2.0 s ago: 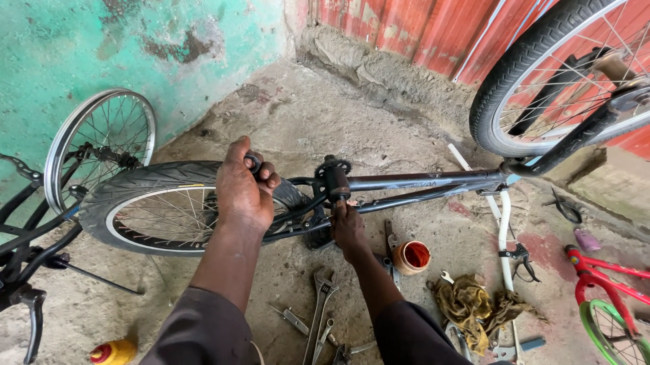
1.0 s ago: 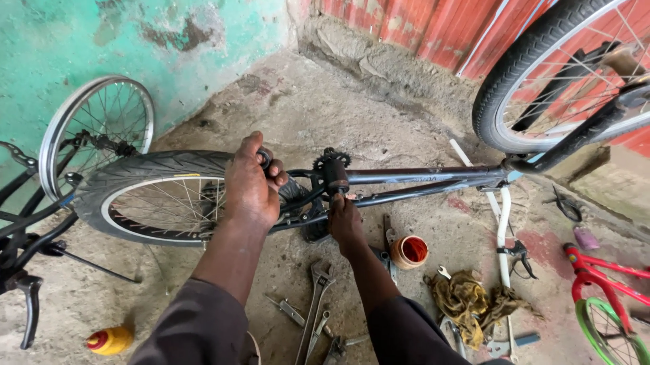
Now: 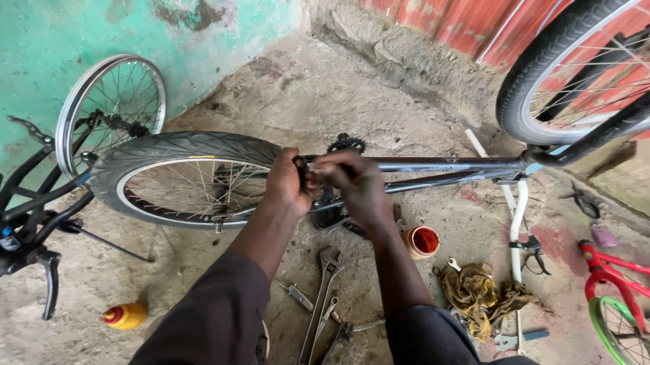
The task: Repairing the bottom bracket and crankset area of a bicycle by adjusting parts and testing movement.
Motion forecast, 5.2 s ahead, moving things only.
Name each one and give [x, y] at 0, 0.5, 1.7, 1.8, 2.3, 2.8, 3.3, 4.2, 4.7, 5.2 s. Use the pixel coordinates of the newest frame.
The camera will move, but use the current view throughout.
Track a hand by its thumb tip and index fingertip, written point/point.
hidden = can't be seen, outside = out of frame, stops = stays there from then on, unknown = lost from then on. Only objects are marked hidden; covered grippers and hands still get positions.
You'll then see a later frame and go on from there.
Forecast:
flat silver spanner: [401, 239] [401, 239] [401, 239] [401, 239] [401, 239] [401, 239] [401, 239] [392, 237] [396, 199] [375, 205]
dark metal lock nut: [302, 165] [306, 156] [318, 157] [317, 158] [320, 157] [321, 158] [316, 161] [307, 167] hidden hidden
left hand: [292, 149]/[295, 162] [302, 139]/[300, 157] [314, 136]/[312, 153] [315, 136]/[312, 154] [318, 136]/[314, 153] [317, 139]/[316, 155] [322, 144]/[319, 161] [303, 147]/[308, 161] [312, 156]/[318, 161] [341, 201]/[315, 187]
right hand: [330, 168]/[320, 163] [344, 290]/[343, 295] [347, 189]/[353, 183] [346, 188]/[354, 180] [350, 187]/[356, 178] [381, 220]/[377, 219] [386, 262]/[390, 260] [391, 254]/[395, 266] [376, 235]/[369, 227] [366, 236]/[355, 233]

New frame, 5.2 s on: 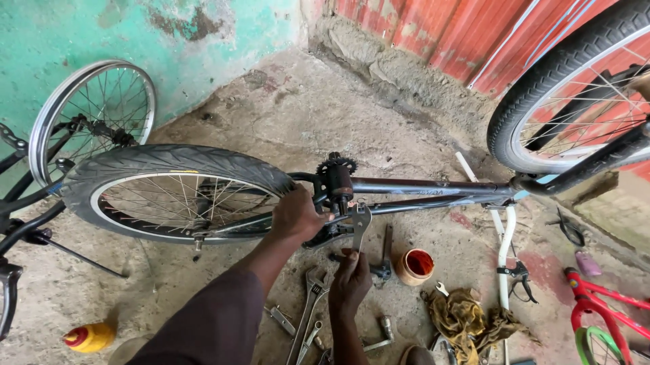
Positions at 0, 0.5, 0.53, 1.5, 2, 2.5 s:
flat silver spanner: [360, 231] [370, 208] [370, 205] [388, 209] [387, 207] [374, 190]
left hand: [329, 215]/[303, 200] [348, 219]/[310, 215] [348, 217]/[310, 214] [345, 217]/[318, 215] [348, 209]/[316, 216] [347, 209]/[314, 215]
right hand: [354, 253]/[342, 249] [367, 223]/[358, 232] [367, 219]/[359, 231] [352, 203]/[362, 211] [351, 200]/[363, 200] [353, 203]/[355, 211]

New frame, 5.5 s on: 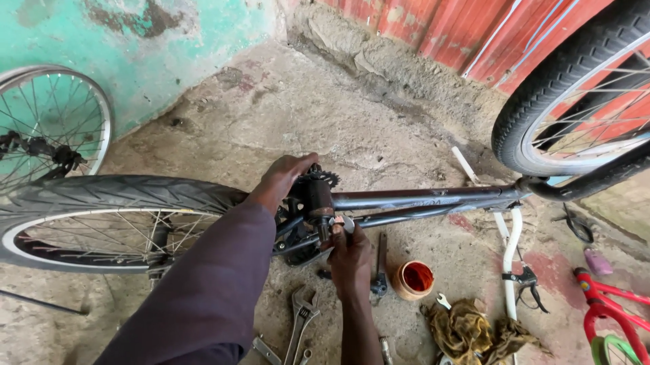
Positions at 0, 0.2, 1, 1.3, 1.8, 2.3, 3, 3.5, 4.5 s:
left hand: [280, 172]/[290, 162] [317, 153]/[308, 165] [327, 156]/[308, 167] [318, 156]/[307, 173] [320, 152]/[309, 171] stops

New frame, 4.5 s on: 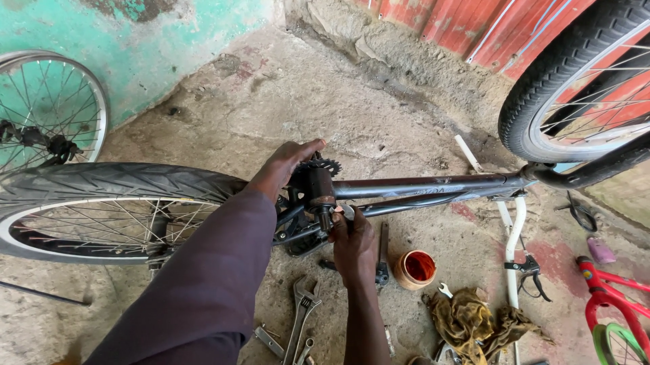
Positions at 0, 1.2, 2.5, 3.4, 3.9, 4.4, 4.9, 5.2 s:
flat silver spanner: [348, 214] [350, 212] [338, 241] [344, 243] [350, 215] stops
left hand: [325, 140]/[312, 159] [318, 155]/[315, 161] [311, 122]/[309, 154] [320, 133]/[297, 155] [321, 134]/[307, 159] stops
right hand: [341, 215]/[334, 217] [340, 213]/[332, 216] [332, 224]/[330, 231] [341, 230]/[333, 230] [336, 215]/[333, 224] stops

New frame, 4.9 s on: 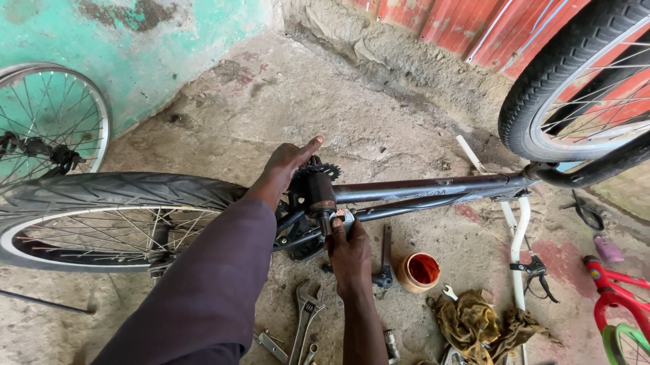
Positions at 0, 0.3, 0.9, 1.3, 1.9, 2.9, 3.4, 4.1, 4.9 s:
flat silver spanner: [347, 220] [347, 218] [347, 217] [345, 217] [330, 244] [345, 297] hidden hidden hidden
black crankset with chainring and spindle: [317, 171] [316, 171] [317, 170] [317, 171] [315, 173] [310, 215] stops
dark metal lock nut: hidden hidden hidden hidden hidden hidden [296, 236] [305, 300] [322, 284]
left hand: [320, 138]/[305, 169] [318, 137]/[305, 168] [320, 137]/[306, 166] [319, 137]/[305, 167] [316, 136]/[301, 164] [301, 122]/[313, 134] [265, 194]/[309, 185] [220, 230]/[344, 218] [319, 251]/[331, 244]
right hand: [341, 221]/[330, 227] [339, 220]/[330, 225] [339, 219]/[330, 225] [339, 218]/[331, 223] [321, 230]/[324, 236] [332, 289]/[341, 288] [350, 216]/[356, 213] [314, 315]/[316, 299] [371, 261]/[353, 268]

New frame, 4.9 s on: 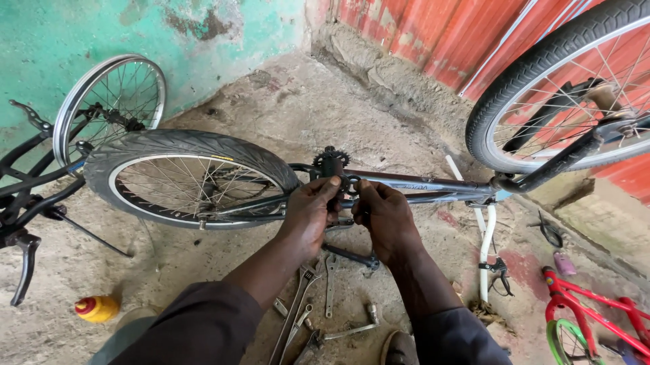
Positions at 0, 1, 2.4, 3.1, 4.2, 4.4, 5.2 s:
dark metal lock nut: [333, 203] hidden hidden [300, 155] [336, 213] [338, 214] [339, 203]
thin metal washer: [348, 186] [345, 187] [344, 187] [350, 225] hidden hidden hidden
left hand: [335, 179]/[341, 182] [343, 185]/[341, 192] [335, 182]/[340, 190] [298, 135]/[303, 152] [343, 155]/[322, 160] [339, 151]/[328, 159] [345, 147]/[334, 150]
right hand: [365, 182]/[354, 190] [357, 183]/[355, 191] [339, 195]/[346, 180] [360, 218]/[353, 223] [346, 216]/[337, 215] [348, 217]/[339, 215] [340, 210]/[341, 203]

